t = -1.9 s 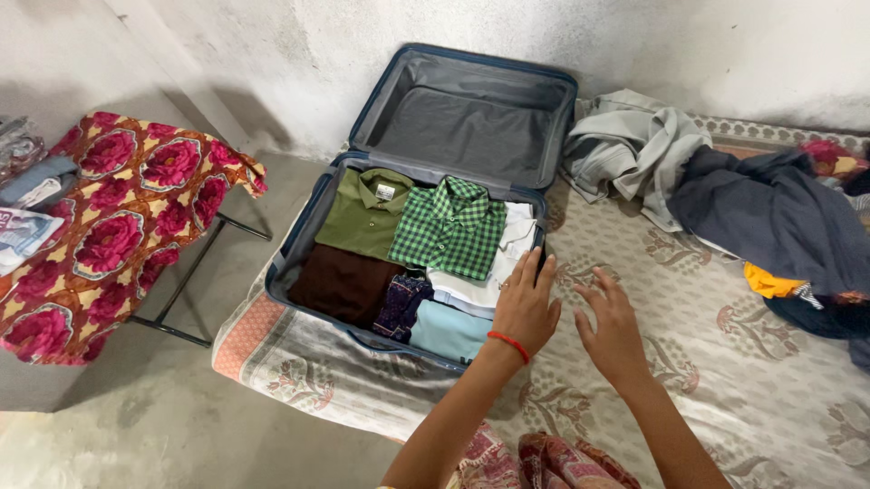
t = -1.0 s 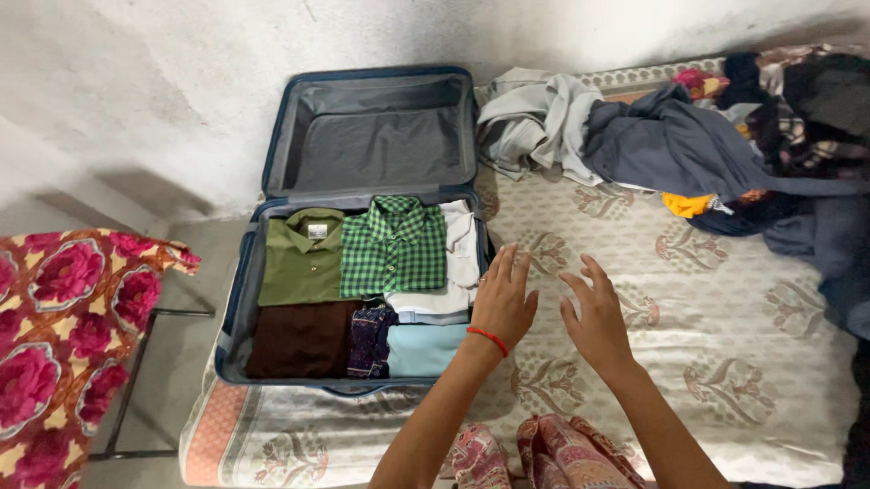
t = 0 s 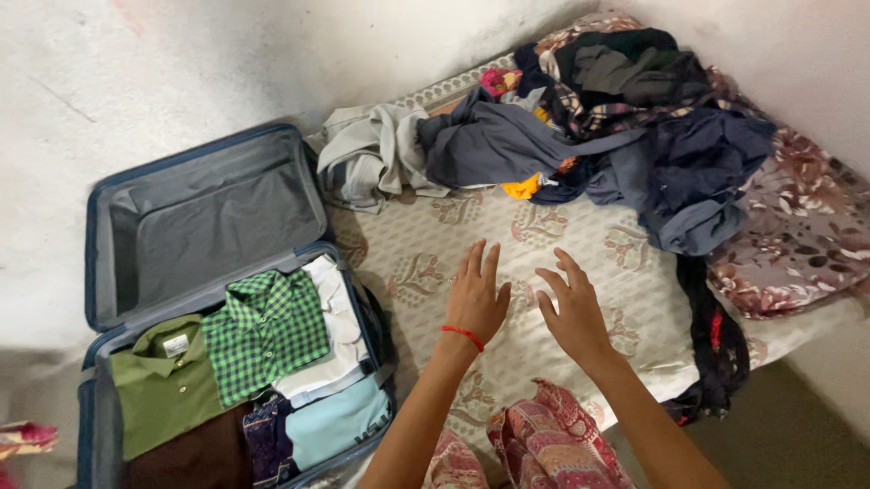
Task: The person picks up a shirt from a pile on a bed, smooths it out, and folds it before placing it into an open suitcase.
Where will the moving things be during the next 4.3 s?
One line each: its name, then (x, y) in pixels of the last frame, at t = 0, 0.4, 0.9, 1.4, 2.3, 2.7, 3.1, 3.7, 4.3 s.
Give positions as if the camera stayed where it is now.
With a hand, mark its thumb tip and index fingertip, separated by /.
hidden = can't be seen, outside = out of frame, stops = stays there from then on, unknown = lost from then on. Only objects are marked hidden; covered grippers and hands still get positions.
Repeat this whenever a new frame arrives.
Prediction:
yellow, striped and navy long-sleeve shirt: (533, 187) (533, 187) (533, 187) (533, 187) (533, 187) (530, 187) (544, 178) (535, 180) (488, 228)
left hand: (507, 285)/(495, 244) (550, 263)/(542, 222) (563, 242)/(556, 204) (558, 208)/(553, 178) (528, 205)/(527, 190) (526, 203)/(521, 185) (525, 183)/(522, 181) (521, 197)/(528, 192) (470, 263)/(462, 277)
right hand: (538, 295)/(538, 272) (577, 278)/(578, 257) (591, 251)/(592, 231) (587, 208)/(585, 191) (554, 197)/(549, 189) (549, 206)/(550, 186) (563, 199)/(568, 188) (545, 198)/(549, 176) (532, 170)/(536, 141)

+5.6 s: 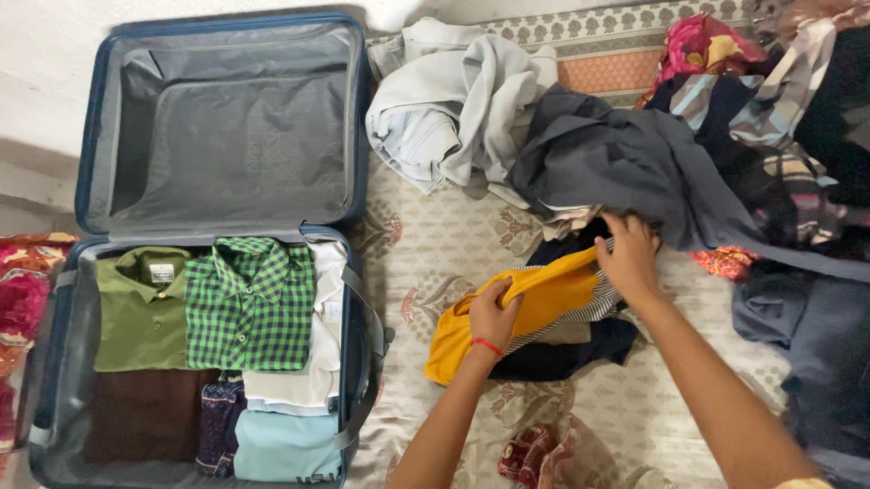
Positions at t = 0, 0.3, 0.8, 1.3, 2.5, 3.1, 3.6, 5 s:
yellow, striped and navy long-sleeve shirt: (537, 310) (547, 320) (554, 332) (557, 334) outside outside outside (542, 342)
left hand: (520, 297)/(509, 283) (534, 322)/(527, 305) (472, 346)/(462, 337) (475, 347)/(470, 338) outside outside outside (389, 324)/(386, 298)
right hand: (596, 244)/(604, 216) (565, 300)/(562, 289) (614, 345)/(609, 330) (629, 369)/(629, 356) outside unknown

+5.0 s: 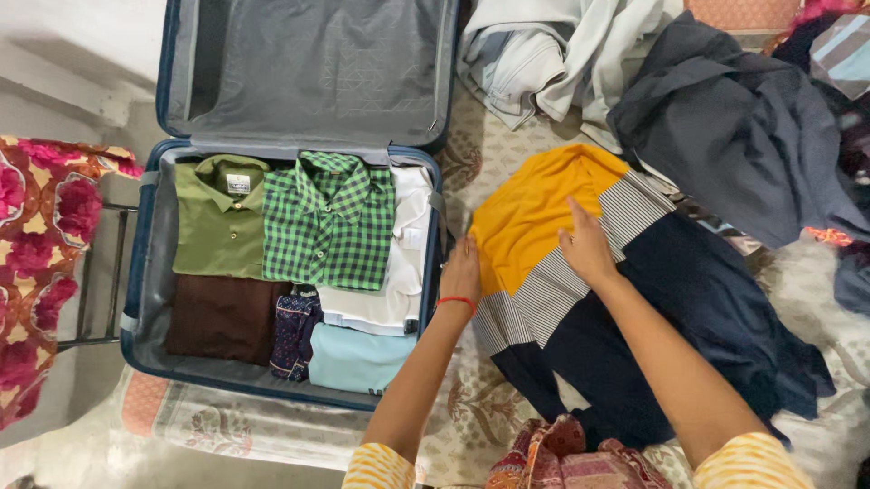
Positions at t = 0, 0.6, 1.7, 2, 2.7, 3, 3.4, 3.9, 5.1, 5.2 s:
yellow, striped and navy long-sleeve shirt: (632, 292) (643, 296) (641, 326) (629, 322) (616, 312) (622, 312) (629, 324) (620, 324) (627, 325) (626, 330)
left hand: (469, 265)/(468, 239) (484, 338)/(487, 309) (596, 468)/(606, 456) (563, 462)/(558, 460) (627, 424)/(593, 414) (626, 422)/(623, 422) (654, 449)/(657, 453) (664, 476)/outside (510, 344)/(513, 335) (515, 358)/(520, 346)
right hand: (559, 232)/(572, 197) (582, 401)/(583, 388) (623, 480)/(632, 453) outside/(633, 488) (762, 449)/(796, 451) (784, 445)/(786, 445) (861, 475)/outside outside outside outside

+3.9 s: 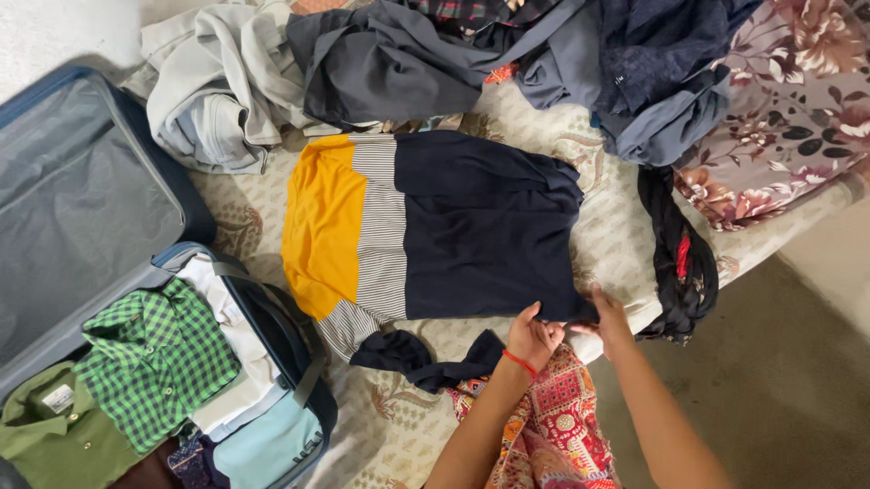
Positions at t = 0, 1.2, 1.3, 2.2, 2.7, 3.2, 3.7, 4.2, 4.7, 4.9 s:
yellow, striped and navy long-sleeve shirt: (432, 231) (435, 228) (433, 231) (457, 214) (450, 208) (444, 194) (446, 225) (442, 207) stops
left hand: (536, 303)/(548, 307) (379, 311)/(378, 303) (385, 318)/(382, 306) (426, 147)/(422, 120) (424, 135)/(416, 123) (406, 76)/(394, 52) (428, 155)/(429, 137) (410, 99)/(405, 96) (473, 157)/(467, 134) (468, 178)/(452, 149)
right hand: (596, 288)/(586, 294) (591, 306)/(584, 282) (586, 308)/(584, 288) (538, 148)/(546, 115) (535, 98)/(537, 93) (518, 65)/(511, 42) (567, 145)/(575, 137) (584, 106)/(584, 110) (498, 166)/(493, 139) (503, 181)/(499, 153)

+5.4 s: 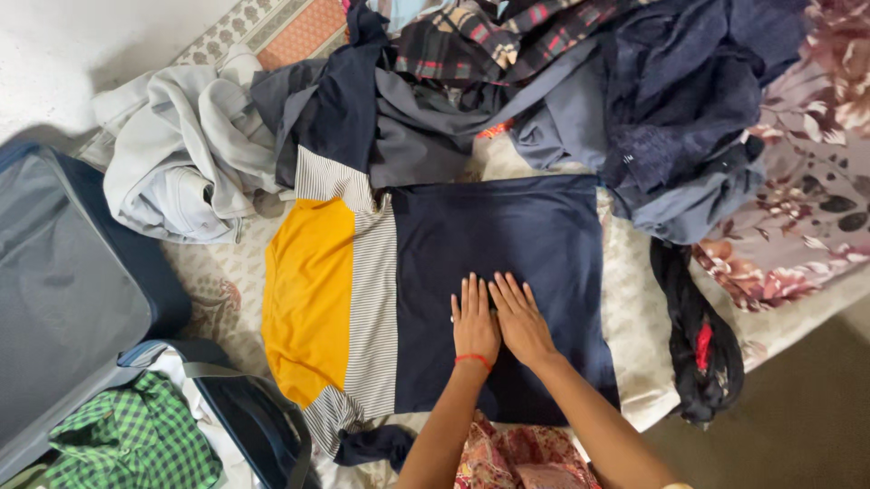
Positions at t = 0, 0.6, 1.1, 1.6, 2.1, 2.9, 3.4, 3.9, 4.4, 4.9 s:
yellow, striped and navy long-sleeve shirt: (435, 299) (440, 315) (436, 315) (443, 316) (448, 317) (431, 322) (412, 321) (405, 324) (413, 314) (403, 328)
left hand: (494, 310)/(475, 279) (629, 431)/(609, 406) (580, 400)/(586, 400) (630, 449)/(633, 440) (471, 391)/(454, 364) (342, 418)/(322, 402) (295, 409)/(281, 400) (306, 405)/(299, 386) (313, 392)/(308, 388) (304, 410)/(295, 391)
right hand: (499, 311)/(500, 278) (620, 350)/(617, 333) (612, 327)/(607, 333) (608, 320)/(622, 304) (513, 377)/(519, 344) (413, 389)/(413, 355) (355, 453)/(337, 435) (351, 454)/(329, 432) (348, 462)/(316, 445) (347, 464)/(312, 450)

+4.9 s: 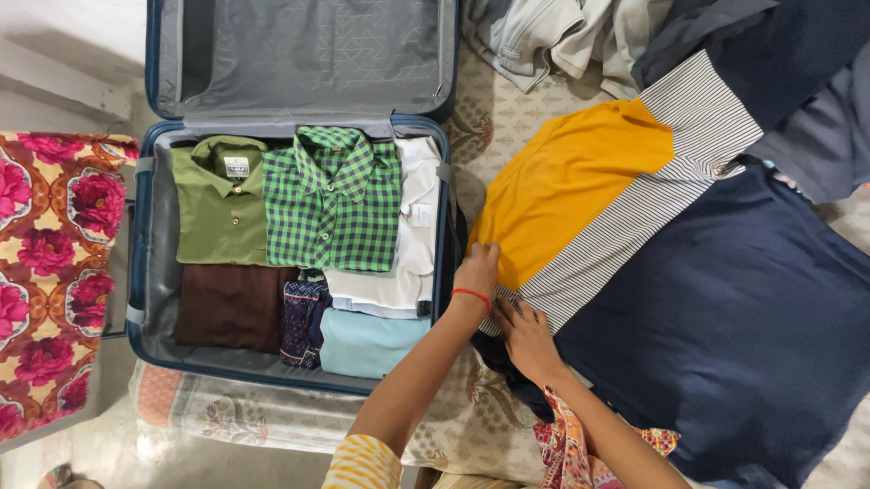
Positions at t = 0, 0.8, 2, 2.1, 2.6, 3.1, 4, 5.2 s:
yellow, striped and navy long-sleeve shirt: (659, 278) (680, 288) (702, 265) (706, 265) (713, 286) (701, 320) (682, 350) (665, 331)
left hand: (486, 269)/(492, 248) (544, 275)/(553, 255) (668, 110)/(662, 103) (677, 91)/(673, 88) (630, 105)/(624, 107) (553, 196)/(548, 197) (549, 308)/(559, 278) (719, 413)/(736, 397)
right hand: (509, 339)/(493, 306) (581, 328)/(593, 303) (815, 220)/(840, 197) (821, 222)/(836, 206) (817, 284)/(822, 262) (748, 376)/(749, 347) (674, 445)/(675, 415) (825, 426)/(850, 412)

